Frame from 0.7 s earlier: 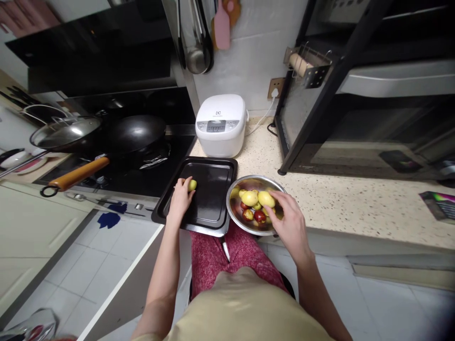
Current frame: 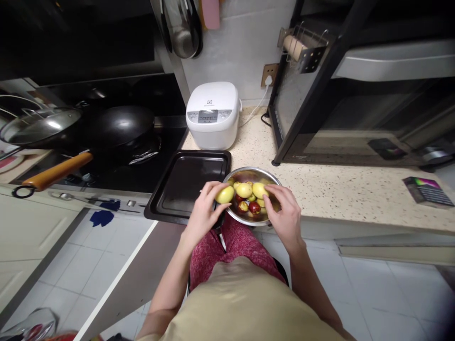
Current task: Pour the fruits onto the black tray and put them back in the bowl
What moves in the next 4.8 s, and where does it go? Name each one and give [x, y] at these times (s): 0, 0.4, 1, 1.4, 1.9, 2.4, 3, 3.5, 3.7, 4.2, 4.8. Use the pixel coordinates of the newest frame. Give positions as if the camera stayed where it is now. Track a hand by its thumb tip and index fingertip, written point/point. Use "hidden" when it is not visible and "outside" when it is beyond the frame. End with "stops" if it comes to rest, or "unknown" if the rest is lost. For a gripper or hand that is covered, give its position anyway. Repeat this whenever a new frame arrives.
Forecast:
stainless steel bowl: [252, 196] [252, 196] [252, 196] [252, 196] [252, 196] [252, 196] [253, 197] [252, 189] [237, 183] [202, 173] [198, 171]
large yellow oval fruit: [225, 195] [252, 203] [250, 204] [251, 204] [249, 204] [249, 204] [249, 204] [246, 198] [233, 194] [203, 191] [197, 191]
large yellow oval fruit: [244, 189] [244, 189] [244, 189] [244, 189] [244, 189] [244, 189] [244, 189] [241, 184] [225, 179] [199, 177] [193, 177]
large yellow oval fruit: [260, 190] [261, 190] [260, 190] [261, 190] [261, 191] [261, 191] [261, 191] [260, 183] [243, 175] hidden hidden
left hand: [230, 202]/[230, 186] [255, 213]/[260, 196] [256, 216]/[257, 196] [253, 214]/[255, 196] [237, 209]/[240, 196] [215, 202]/[221, 191] [216, 205]/[224, 194] [242, 219]/[242, 191] [235, 206]/[227, 177] [217, 190]/[194, 168] [213, 187]/[183, 170]
right hand: [267, 196]/[262, 189] [266, 196]/[262, 188] [266, 196]/[262, 188] [266, 196]/[262, 189] [273, 196]/[268, 190] [284, 198]/[282, 192] [275, 199]/[277, 196] [276, 194]/[277, 198] [265, 179]/[262, 180] [221, 164]/[220, 161] [211, 161]/[211, 159]

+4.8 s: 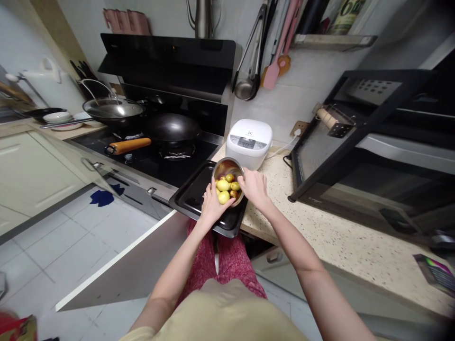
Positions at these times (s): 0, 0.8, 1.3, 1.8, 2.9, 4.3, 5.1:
stainless steel bowl: [229, 181] [239, 176] [255, 175] [279, 212] [266, 224] stops
large yellow oval fruit: [224, 197] [223, 202] [222, 202] [224, 202] hidden [240, 196] [240, 196]
dark red jujube: hidden hidden [232, 198] [232, 198] [233, 198] [269, 216] [266, 214]
left hand: [234, 200]/[213, 177] [231, 206]/[216, 181] [230, 206]/[216, 184] [228, 204]/[225, 188] [232, 201]/[237, 194] [253, 220]/[259, 214] [234, 205]/[237, 198]
right hand: [243, 176]/[241, 175] [250, 170]/[247, 168] [270, 169]/[266, 163] [302, 217]/[297, 213] [303, 221]/[299, 215] [271, 217]/[264, 213] [272, 218]/[265, 211]

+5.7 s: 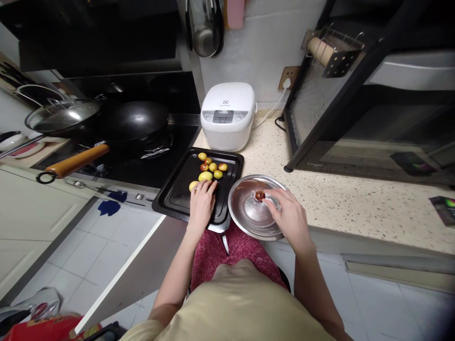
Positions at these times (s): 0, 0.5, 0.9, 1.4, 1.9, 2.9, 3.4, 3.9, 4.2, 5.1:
red-brown jujube: hidden [216, 192] [241, 203] [256, 205] [268, 205] [269, 206] stops
red and yellow mottled jujube: [204, 167] [204, 167] [204, 167] [204, 167] [204, 167] [201, 167] [200, 167] [220, 173] [250, 197] [249, 199]
left hand: [212, 194]/[218, 182] [217, 194]/[221, 189] [247, 209]/[244, 194] [252, 213]/[249, 194] [246, 210]/[250, 201] [201, 169]/[208, 170] [199, 173]/[204, 171] [222, 179]/[224, 173] [249, 201]/[254, 199] [250, 197]/[253, 194]
right hand: [266, 198]/[262, 194] [268, 200]/[263, 196] [254, 210]/[245, 200] [257, 211]/[252, 201] [267, 206]/[266, 206] [267, 209]/[261, 205] [272, 208]/[267, 205] [276, 212]/[271, 209] [276, 219]/[269, 218] [275, 220]/[269, 219]

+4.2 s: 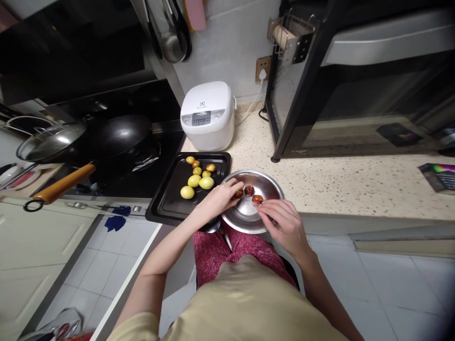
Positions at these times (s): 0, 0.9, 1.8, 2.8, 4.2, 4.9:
yellow jujube with red patches: [210, 168] [210, 168] [213, 165] [251, 207] [253, 205] [256, 205]
left hand: [238, 198]/[242, 195] [238, 194]/[241, 190] [213, 169]/[217, 164] [243, 217]/[241, 199] [196, 178]/[208, 170] [206, 171]/[214, 168]
right hand: [262, 212]/[255, 212] [262, 212]/[255, 213] [264, 213]/[257, 213] [252, 210]/[246, 204] [258, 209]/[252, 208] [265, 209]/[257, 209]

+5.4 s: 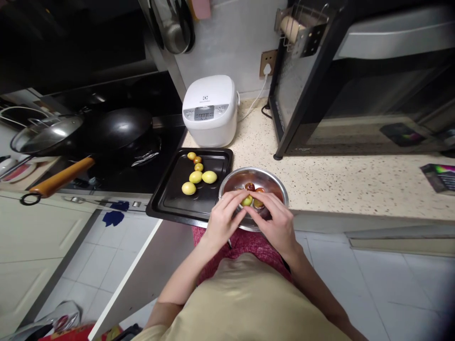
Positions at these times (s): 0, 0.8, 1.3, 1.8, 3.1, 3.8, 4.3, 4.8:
yellow-green jujube: [198, 168] [198, 168] [198, 168] [196, 168] [256, 201] [253, 208] [259, 209] [257, 206]
left hand: [248, 209]/[253, 194] [227, 203]/[233, 192] [194, 170]/[203, 168] [190, 173]/[201, 171] [249, 233]/[249, 212] [250, 236]/[251, 218] [251, 234]/[250, 217] [232, 214]/[238, 204]
right hand: [249, 206]/[246, 195] [244, 209]/[235, 202] [248, 201]/[245, 200] [263, 199]/[259, 200] [258, 207]/[251, 199] [258, 211]/[249, 209] [260, 211]/[252, 209] [258, 208]/[251, 204]

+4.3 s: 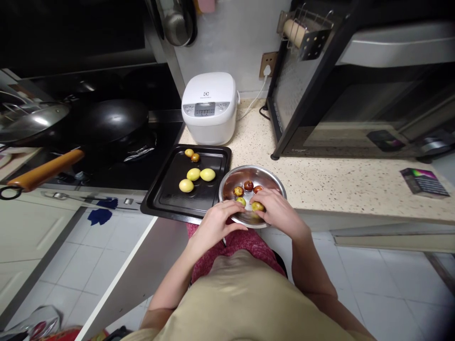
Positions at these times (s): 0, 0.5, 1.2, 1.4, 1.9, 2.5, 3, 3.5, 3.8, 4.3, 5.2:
yellow-brown jujube: [195, 157] [195, 157] [195, 158] [194, 161] [224, 178] [241, 205] stops
left hand: [250, 232]/[248, 214] [233, 212]/[238, 202] [196, 163]/[201, 160] [195, 166]/[200, 161] [225, 184]/[234, 175] [243, 214]/[250, 205] [246, 213]/[248, 209] [244, 209]/[246, 204] [245, 207]/[247, 203] [198, 162]/[201, 156] [192, 160]/[195, 154]
right hand: [257, 209]/[250, 207] [256, 206]/[249, 202] [262, 203]/[258, 201] [258, 209]/[252, 207] [255, 208]/[245, 202] [253, 214]/[245, 212] [255, 213]/[248, 211] [257, 212]/[250, 207] [263, 207]/[255, 202] [265, 205]/[258, 201] [268, 205]/[262, 201]

